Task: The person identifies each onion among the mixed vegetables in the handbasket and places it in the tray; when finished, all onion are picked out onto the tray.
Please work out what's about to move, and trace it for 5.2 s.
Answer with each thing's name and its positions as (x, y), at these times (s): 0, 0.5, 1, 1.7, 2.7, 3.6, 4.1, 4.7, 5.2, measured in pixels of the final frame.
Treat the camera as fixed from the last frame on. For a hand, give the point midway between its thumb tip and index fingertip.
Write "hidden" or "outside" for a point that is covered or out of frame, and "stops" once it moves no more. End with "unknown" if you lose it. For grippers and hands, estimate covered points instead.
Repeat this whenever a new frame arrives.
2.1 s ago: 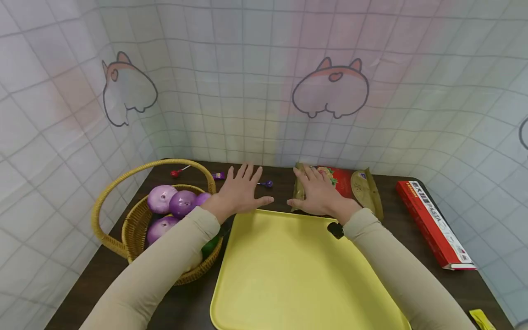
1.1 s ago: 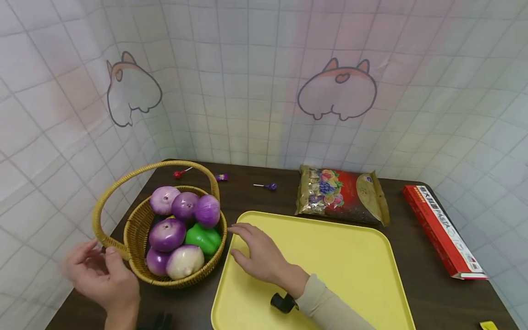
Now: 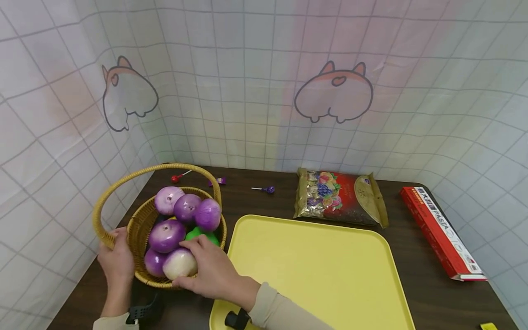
white and purple onion: (180, 264) (205, 244) (253, 231) (250, 240) (244, 241) stops
small purple onion: (208, 214) (208, 214) (208, 214) (208, 214) (208, 214) (204, 214) (197, 217) (196, 222) (207, 224)
right hand: (180, 259) (208, 237) (252, 223) (251, 233) (250, 235) (212, 214) (201, 216) (198, 217) (208, 221)

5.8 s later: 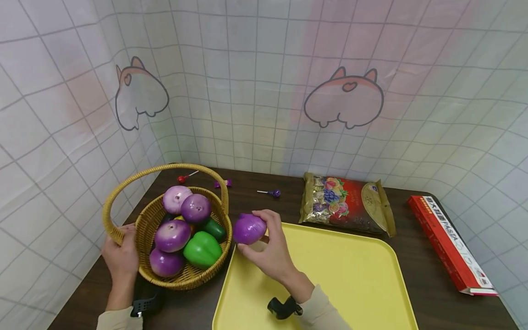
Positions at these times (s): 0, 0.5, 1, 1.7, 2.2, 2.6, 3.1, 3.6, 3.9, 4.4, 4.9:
small purple onion: (249, 229) (284, 229) (289, 235) (286, 244) (282, 244) stops
right hand: (245, 227) (282, 226) (283, 232) (280, 238) (281, 240) (282, 238) (268, 224) (217, 230) (191, 230) (175, 231) (173, 232)

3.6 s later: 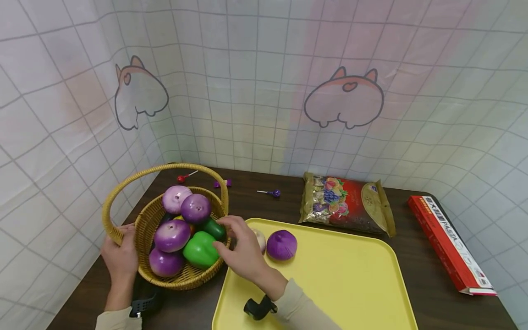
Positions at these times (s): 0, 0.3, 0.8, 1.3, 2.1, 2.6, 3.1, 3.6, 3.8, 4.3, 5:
white and purple onion: (172, 236) (172, 236) (172, 237) (171, 237) (204, 239) (249, 238) (299, 237) (324, 242) (321, 245) (317, 250) (314, 251)
right hand: (217, 230) (191, 230) (174, 231) (173, 232) (204, 235) (247, 234) (294, 231) (318, 235) (314, 240) (312, 246) (311, 239)

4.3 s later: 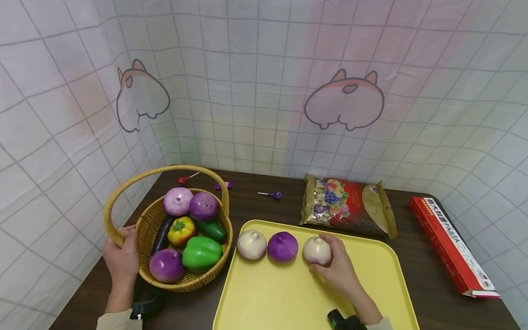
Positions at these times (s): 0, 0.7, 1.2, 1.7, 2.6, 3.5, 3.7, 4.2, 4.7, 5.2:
white and purple onion: (204, 206) (204, 206) (204, 206) (204, 206) (200, 205) (194, 217) (195, 219) (206, 231) (241, 241) (259, 261)
right hand: (313, 247) (312, 241) (291, 228) (217, 236) (199, 204) (194, 207) (194, 212) (202, 224) (235, 236) (255, 256)

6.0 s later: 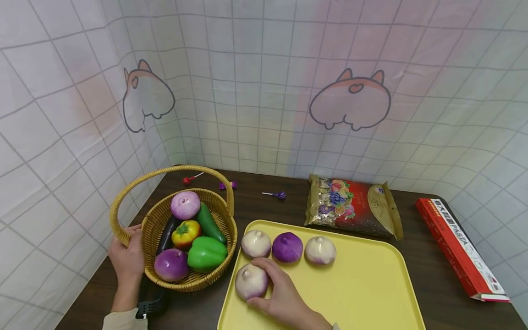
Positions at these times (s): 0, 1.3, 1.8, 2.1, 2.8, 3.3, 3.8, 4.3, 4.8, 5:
purple onion with pale base: (186, 204) (186, 204) (184, 205) (184, 205) (181, 206) (176, 212) (175, 211) (172, 216) (201, 240) (218, 241)
right hand: (250, 278) (204, 233) (186, 209) (186, 203) (179, 202) (177, 208) (176, 207) (173, 213) (196, 234) (216, 237)

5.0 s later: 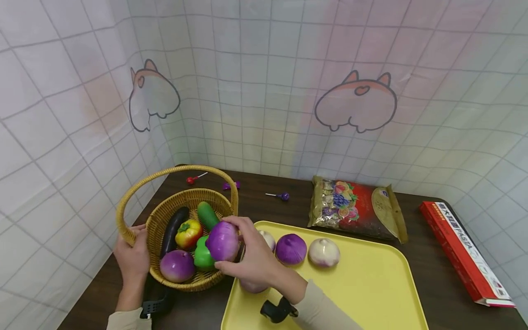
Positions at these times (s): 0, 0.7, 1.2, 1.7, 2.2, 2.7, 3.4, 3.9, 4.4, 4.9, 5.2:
purple onion with pale base: (224, 242) (286, 264) (301, 276) (295, 284) (291, 281) stops
right hand: (221, 238) (280, 260) (297, 270) (291, 280) (291, 278) (296, 270) (224, 252) (182, 249) (167, 252) stops

